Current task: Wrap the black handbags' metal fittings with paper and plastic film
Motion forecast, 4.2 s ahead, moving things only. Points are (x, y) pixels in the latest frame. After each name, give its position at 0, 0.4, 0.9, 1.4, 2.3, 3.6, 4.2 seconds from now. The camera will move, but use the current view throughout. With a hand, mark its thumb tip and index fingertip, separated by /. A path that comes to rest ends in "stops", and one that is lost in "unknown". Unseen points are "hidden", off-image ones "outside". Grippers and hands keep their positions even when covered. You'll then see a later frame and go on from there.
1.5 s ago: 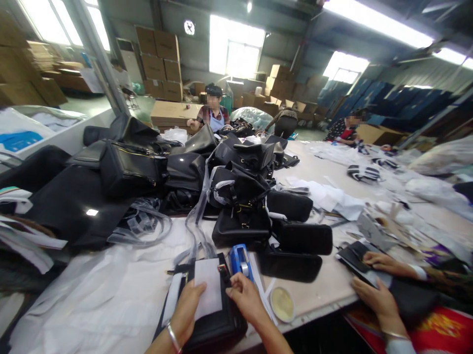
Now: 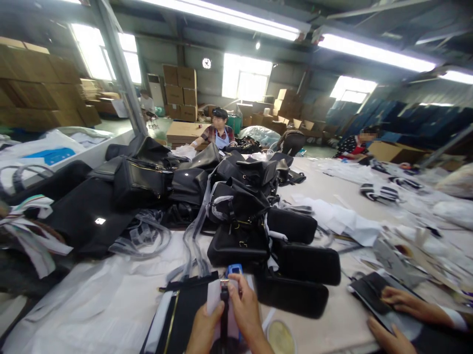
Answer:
white wrapping paper sheet: (220, 299) (223, 296) (227, 299) (227, 299) (228, 301) (230, 301) (235, 305)
left hand: (226, 302)/(228, 296) (230, 300)/(229, 294) (231, 297)/(232, 295) (232, 294)/(236, 289) (237, 300)/(243, 308) (237, 296)/(235, 297) (235, 303)/(240, 299)
right hand: (232, 284)/(229, 276) (235, 283)/(229, 281) (244, 283)/(237, 275) (231, 289)/(227, 290) (237, 286)/(229, 287) (233, 284)/(238, 292) (241, 293)/(238, 290)

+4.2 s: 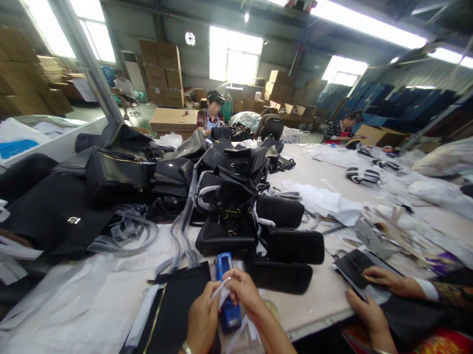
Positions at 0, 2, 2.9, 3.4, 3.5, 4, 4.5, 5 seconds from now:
white wrapping paper sheet: (221, 294) (207, 307) (202, 310) (211, 308) (209, 315) (207, 308) (207, 306) (209, 304)
clear plastic film strip: (238, 334) (238, 334) (238, 334) (238, 334) (238, 334) (238, 334) (238, 334) (240, 321)
left hand: (220, 293)/(226, 288) (215, 288)/(215, 294) (210, 290)/(212, 293) (220, 294)/(219, 300) (217, 294)/(218, 301) (204, 297)/(216, 298) (212, 298)/(217, 300) (216, 297)/(216, 305)
right hand: (227, 282)/(225, 280) (246, 317)/(245, 327) (218, 289)/(217, 279) (217, 281)/(220, 292) (217, 278)/(221, 291) (213, 304)/(212, 296) (210, 316)/(210, 305) (237, 312)/(236, 316)

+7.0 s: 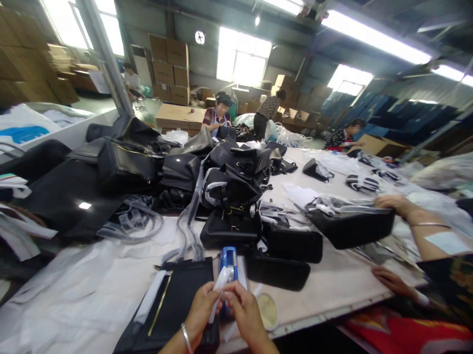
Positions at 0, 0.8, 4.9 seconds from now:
black handbag with gold zipper: (175, 305) (175, 305) (301, 200)
white wrapping paper sheet: (218, 292) (224, 285) (274, 177)
left hand: (226, 287)/(225, 292) (225, 285)/(224, 297) (279, 186)/(270, 185)
right hand: (229, 293)/(224, 295) (227, 292)/(229, 276) (330, 214)/(334, 210)

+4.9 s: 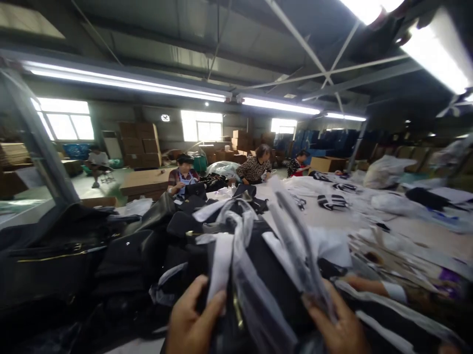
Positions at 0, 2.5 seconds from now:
black handbag with gold zipper: (262, 290) (239, 308)
right hand: (304, 303)/(307, 286) outside

